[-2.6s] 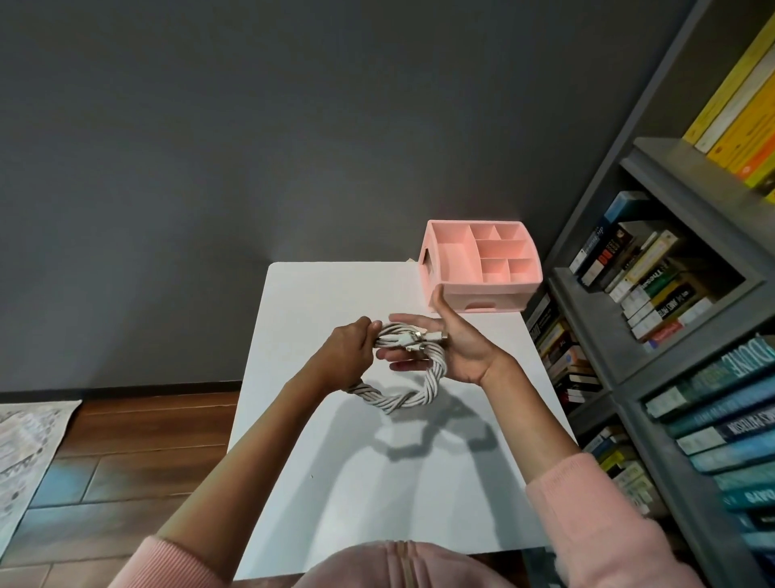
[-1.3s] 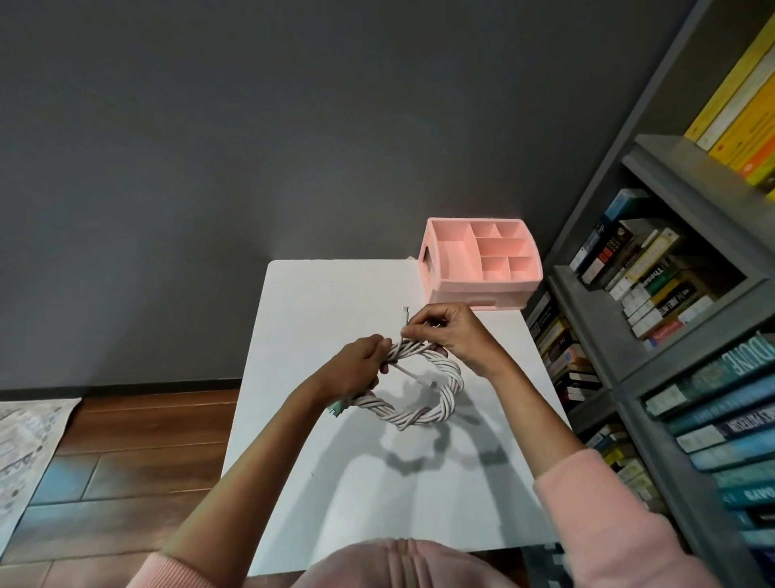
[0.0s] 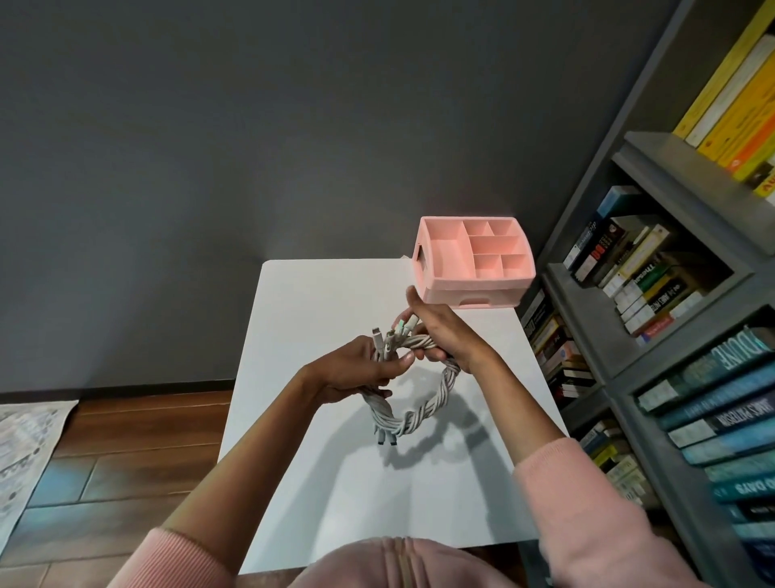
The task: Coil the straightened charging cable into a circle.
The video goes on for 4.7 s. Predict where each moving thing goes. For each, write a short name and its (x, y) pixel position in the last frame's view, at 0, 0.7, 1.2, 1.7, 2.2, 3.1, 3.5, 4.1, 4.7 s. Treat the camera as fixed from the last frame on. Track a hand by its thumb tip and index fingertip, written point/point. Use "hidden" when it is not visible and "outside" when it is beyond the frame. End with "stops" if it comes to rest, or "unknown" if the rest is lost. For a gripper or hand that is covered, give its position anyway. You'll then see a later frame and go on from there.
coiled white charging cable: (409, 382) (348, 287) (359, 300) (356, 302) (356, 310) (362, 315) (362, 323) (359, 303) (348, 303)
left hand: (418, 357)/(418, 369) (333, 276)/(328, 309) (333, 292)/(353, 315) (320, 285)/(327, 316) (327, 292)/(336, 327) (343, 298)/(345, 326) (331, 299)/(333, 337) (329, 282)/(333, 317) (318, 284)/(321, 322)
right hand: (406, 284)/(396, 326) (388, 302)/(382, 338) (372, 318)/(367, 313) (373, 309)/(366, 307) (380, 280)/(375, 295) (379, 295)/(374, 314) (379, 289)/(383, 302) (387, 282)/(374, 285) (377, 294)/(383, 293)

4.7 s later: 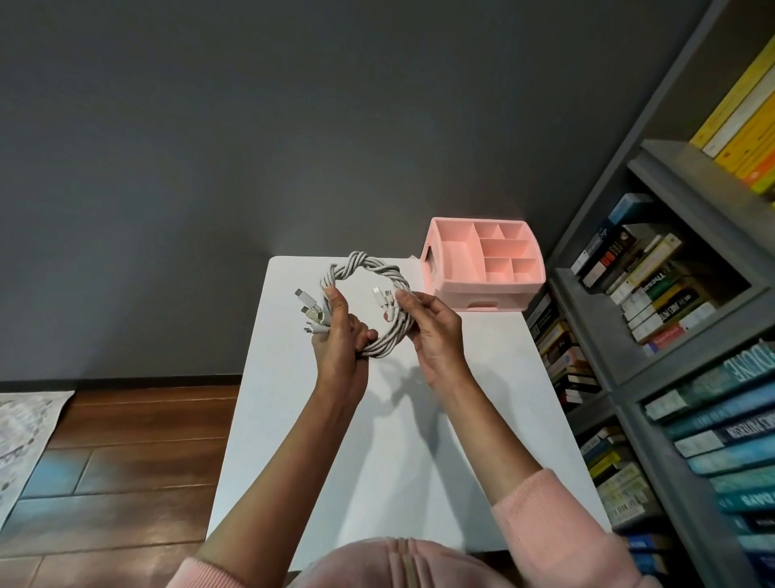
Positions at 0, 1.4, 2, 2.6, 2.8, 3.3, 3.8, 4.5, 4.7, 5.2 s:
coiled white charging cable: (366, 304) (390, 310) (397, 309) (391, 312) (386, 314) (392, 320) (400, 301) (407, 303) (411, 305) (400, 308)
left hand: (336, 284)/(339, 323) (365, 304)/(349, 305) (369, 311)/(352, 257) (391, 313)/(379, 295) (388, 293)/(375, 309) (383, 305)/(358, 320) (333, 318)/(359, 338) (383, 314)/(394, 310) (342, 281)/(400, 308) (377, 269)/(374, 303)
right hand: (395, 296)/(401, 295) (399, 282)/(408, 300) (395, 276)/(406, 296) (396, 273)/(410, 296) (385, 286)/(405, 296) (392, 296)/(416, 305) (408, 276)/(419, 280) (412, 277)/(422, 280) (417, 280)/(425, 282) (407, 288)/(431, 299)

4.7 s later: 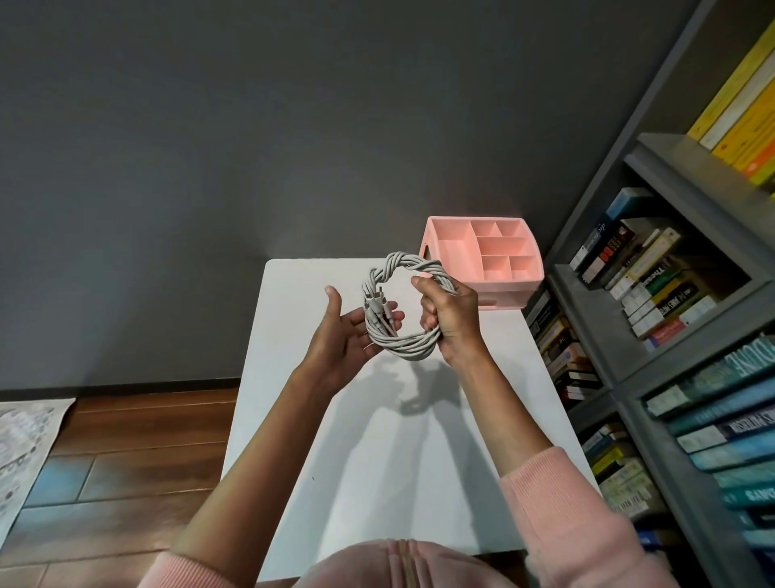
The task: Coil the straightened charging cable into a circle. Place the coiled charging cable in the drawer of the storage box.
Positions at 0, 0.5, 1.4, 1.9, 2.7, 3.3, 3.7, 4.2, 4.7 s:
coiled white charging cable: (407, 307) (396, 311) (380, 307) (379, 346) (369, 393) (383, 400) stops
left hand: (336, 285)/(396, 310) (371, 272)/(369, 306) (381, 284)/(367, 303) (365, 357)/(365, 353) (355, 400)/(332, 390) (397, 303)/(390, 295) (448, 264)/(435, 229) (434, 265)/(429, 230) (434, 264)/(429, 232)
right hand: (412, 281)/(421, 284) (403, 290)/(427, 301) (388, 298)/(394, 291) (389, 332)/(394, 335) (391, 385)/(398, 381) (482, 335)/(471, 343) (493, 290)/(478, 303) (479, 297)/(479, 300) (478, 294)/(476, 304)

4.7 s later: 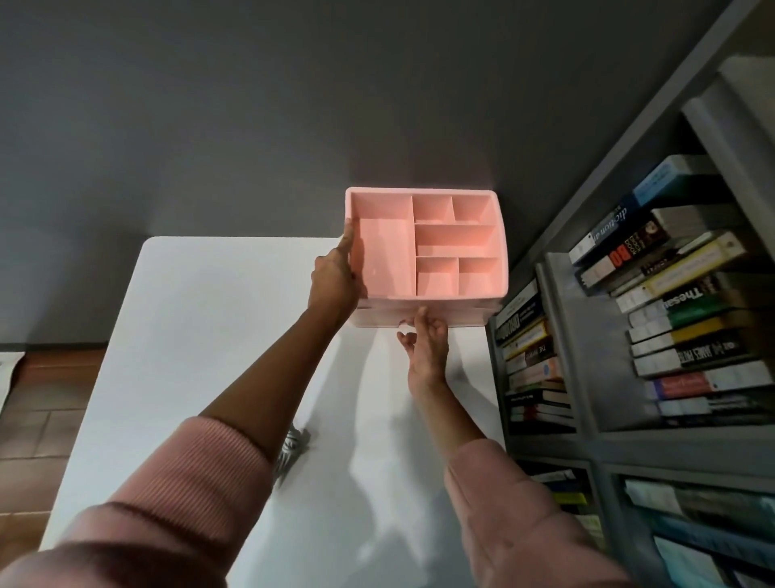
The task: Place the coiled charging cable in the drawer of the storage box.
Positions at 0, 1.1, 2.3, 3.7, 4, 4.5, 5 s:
coiled white charging cable: (287, 452) (287, 452) (288, 372) (418, 347) (418, 347) hidden hidden
translucent storage box drawer: (424, 316) (422, 356) (424, 358) (424, 358) (423, 352) (419, 318) (421, 315)
left hand: (354, 269)/(349, 217) (364, 279)/(335, 226) (253, 386)/(249, 393) (344, 274)/(334, 238) (341, 281)/(342, 233) (333, 283)/(350, 235) (337, 284)/(350, 236)
right hand: (421, 307)/(418, 320) (428, 394)/(414, 398) (297, 372)/(333, 364) (445, 387)/(457, 399) (427, 377)/(411, 391) (418, 309)/(411, 317) (414, 314)/(410, 320)

